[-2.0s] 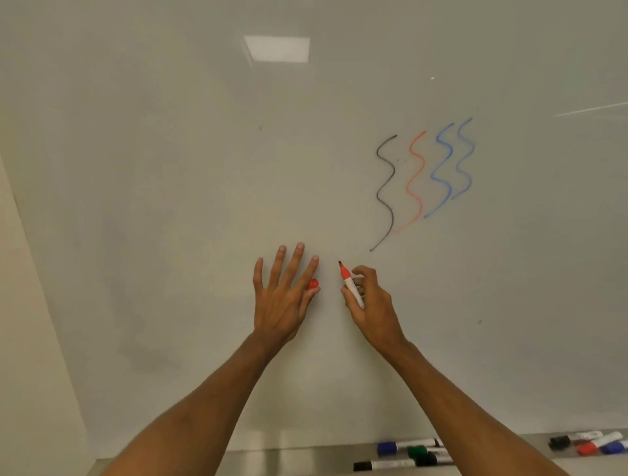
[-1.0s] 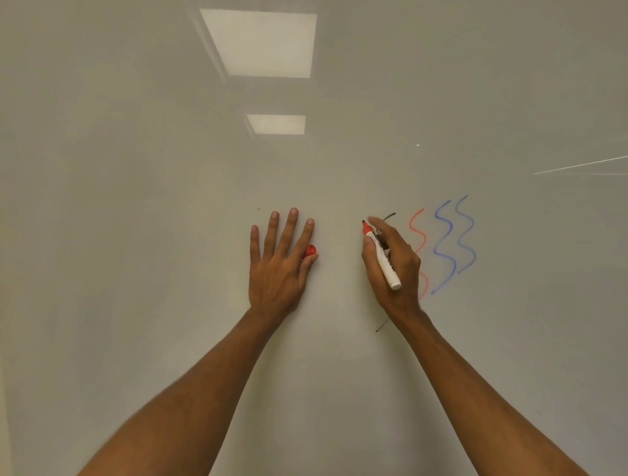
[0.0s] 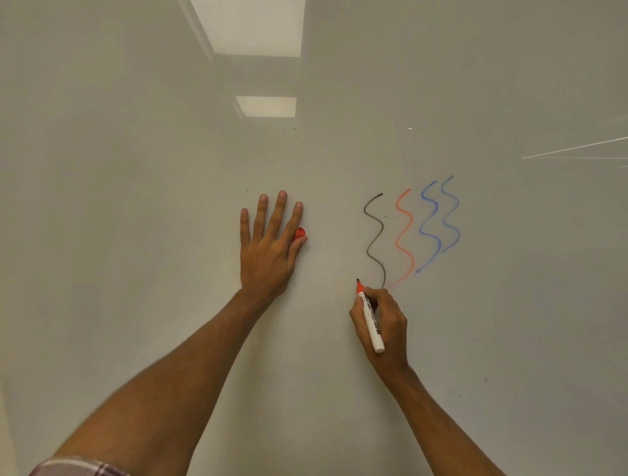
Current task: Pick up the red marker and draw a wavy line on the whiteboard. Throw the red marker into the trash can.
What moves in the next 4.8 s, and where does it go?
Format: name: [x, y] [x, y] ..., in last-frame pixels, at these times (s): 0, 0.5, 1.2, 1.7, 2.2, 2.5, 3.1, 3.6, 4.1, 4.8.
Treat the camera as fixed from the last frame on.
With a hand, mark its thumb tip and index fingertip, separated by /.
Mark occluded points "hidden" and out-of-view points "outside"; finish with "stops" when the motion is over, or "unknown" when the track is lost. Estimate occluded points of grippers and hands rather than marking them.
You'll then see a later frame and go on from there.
red marker: [371, 318] [349, 357] [358, 421] [360, 459] outside outside outside outside outside outside
left hand: [303, 236]/[293, 204] [312, 317]/[305, 283] [315, 427]/[313, 389] [334, 471]/[337, 439] outside outside outside outside outside outside
right hand: [359, 298]/[361, 296] [334, 352]/[334, 337] [356, 436]/[346, 415] [364, 471]/[349, 459] outside outside outside outside outside outside

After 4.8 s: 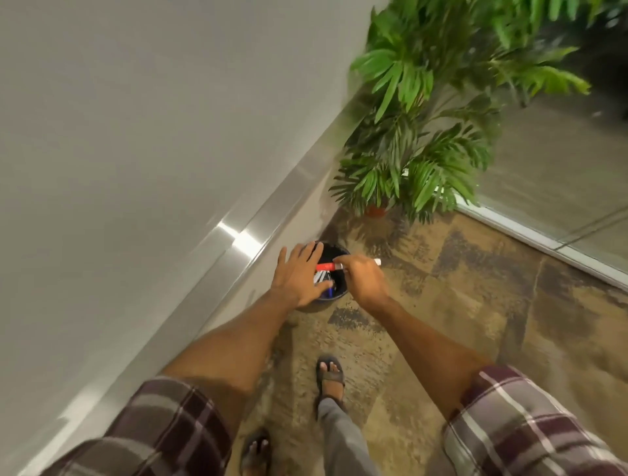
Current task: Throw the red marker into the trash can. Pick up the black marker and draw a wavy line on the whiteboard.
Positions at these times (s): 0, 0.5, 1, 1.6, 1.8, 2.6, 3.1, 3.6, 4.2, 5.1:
red marker: [346, 265] [333, 268] [325, 293] [325, 293] [325, 293] hidden hidden hidden hidden hidden
left hand: [332, 278]/[319, 239] [330, 262]/[317, 234] [327, 262]/[313, 235] [329, 292]/[310, 253] [316, 320]/[290, 275] outside outside unknown
right hand: [347, 273]/[335, 265] [346, 251]/[334, 243] [351, 251]/[339, 240] [326, 281]/[329, 251] [319, 314]/[321, 271] outside/[160, 454] outside unknown

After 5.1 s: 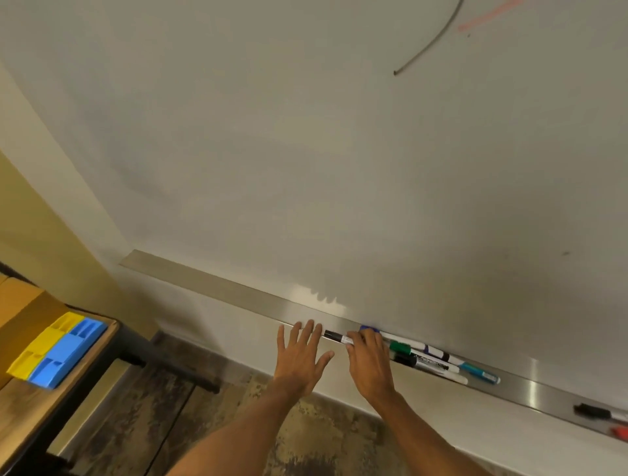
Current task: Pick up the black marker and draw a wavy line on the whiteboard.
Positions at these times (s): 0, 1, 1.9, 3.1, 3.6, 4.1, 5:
black marker: [348, 341] [322, 338] [330, 207] outside [378, 73] [331, 140] [264, 256]
left hand: [332, 348]/[318, 321] [292, 336]/[296, 328] [291, 201]/[294, 160] outside outside [271, 20]/outside [240, 244]/[252, 217]
right hand: [346, 366]/[348, 348] [291, 335]/[299, 330] [323, 215]/[320, 185] outside [366, 27]/outside [306, 122]/[312, 100] [265, 262]/[261, 249]

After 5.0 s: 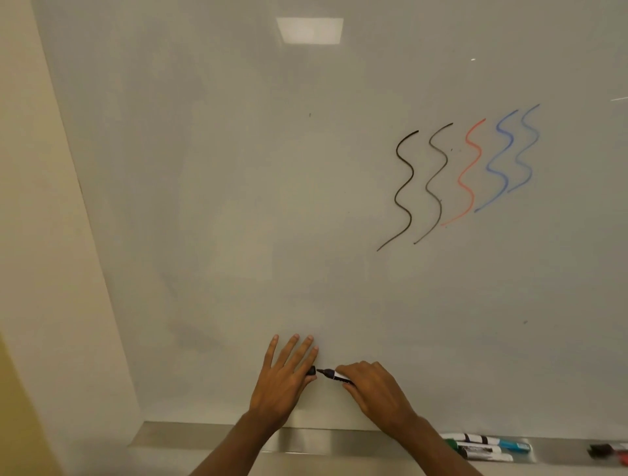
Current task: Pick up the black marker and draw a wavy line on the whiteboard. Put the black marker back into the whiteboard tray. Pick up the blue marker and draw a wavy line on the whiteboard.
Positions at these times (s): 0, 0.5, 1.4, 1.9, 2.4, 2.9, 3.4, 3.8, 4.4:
black marker: [344, 379] [336, 389] [410, 449] [539, 466] [583, 468] [588, 468] [596, 467] stops
left hand: [313, 376]/[313, 350] [313, 394]/[307, 395] [387, 449]/[374, 436] [525, 468]/[509, 432] outside/[558, 445] outside/[548, 442] outside/[493, 456] outside/[449, 446] [381, 469]/[362, 437]
right hand: [344, 385]/[337, 374] [334, 404]/[325, 392] [406, 470]/[402, 446] outside/[538, 461] [594, 474]/[578, 456] [586, 465]/[583, 447] [515, 464]/[509, 457] [472, 468]/[468, 449] [400, 451]/[400, 453]

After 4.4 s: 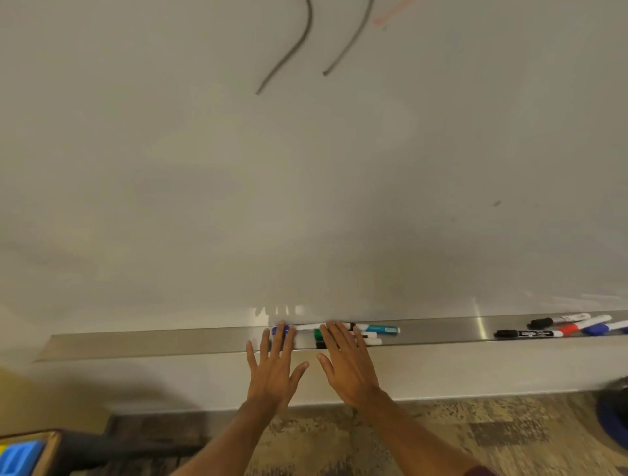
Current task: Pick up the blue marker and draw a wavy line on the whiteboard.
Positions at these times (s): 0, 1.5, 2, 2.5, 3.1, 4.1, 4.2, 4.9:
blue marker: [298, 328] [289, 327] [297, 312] [320, 273] [309, 69] outside [310, 23] [303, 146]
left hand: [305, 358]/[290, 329] [234, 335]/[243, 324] [223, 357]/[229, 341] [226, 290]/[222, 263] outside outside outside outside
right hand: [324, 344]/[330, 340] [248, 350]/[247, 334] [232, 325]/[239, 317] [270, 289]/[263, 277] [212, 21]/outside outside outside [220, 94]/[208, 72]

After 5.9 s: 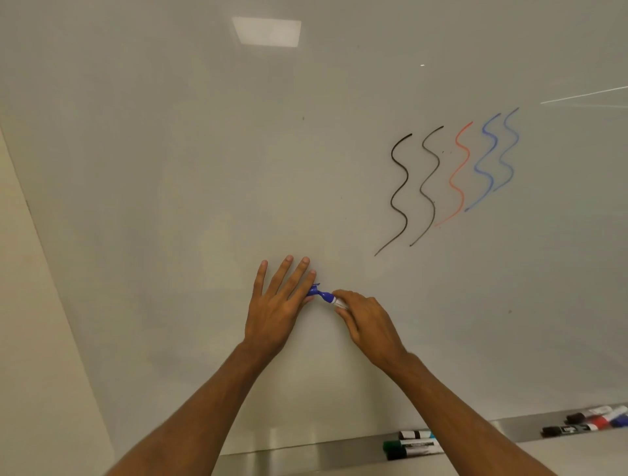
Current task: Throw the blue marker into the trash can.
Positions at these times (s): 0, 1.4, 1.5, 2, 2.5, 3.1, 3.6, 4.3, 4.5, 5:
blue marker: [341, 303] outside outside outside outside outside outside outside outside hidden
left hand: [310, 294]/[310, 266] outside/[595, 457] outside outside outside outside outside outside outside outside
right hand: [336, 304]/[334, 293] outside/[620, 460] outside outside outside outside outside outside outside outside

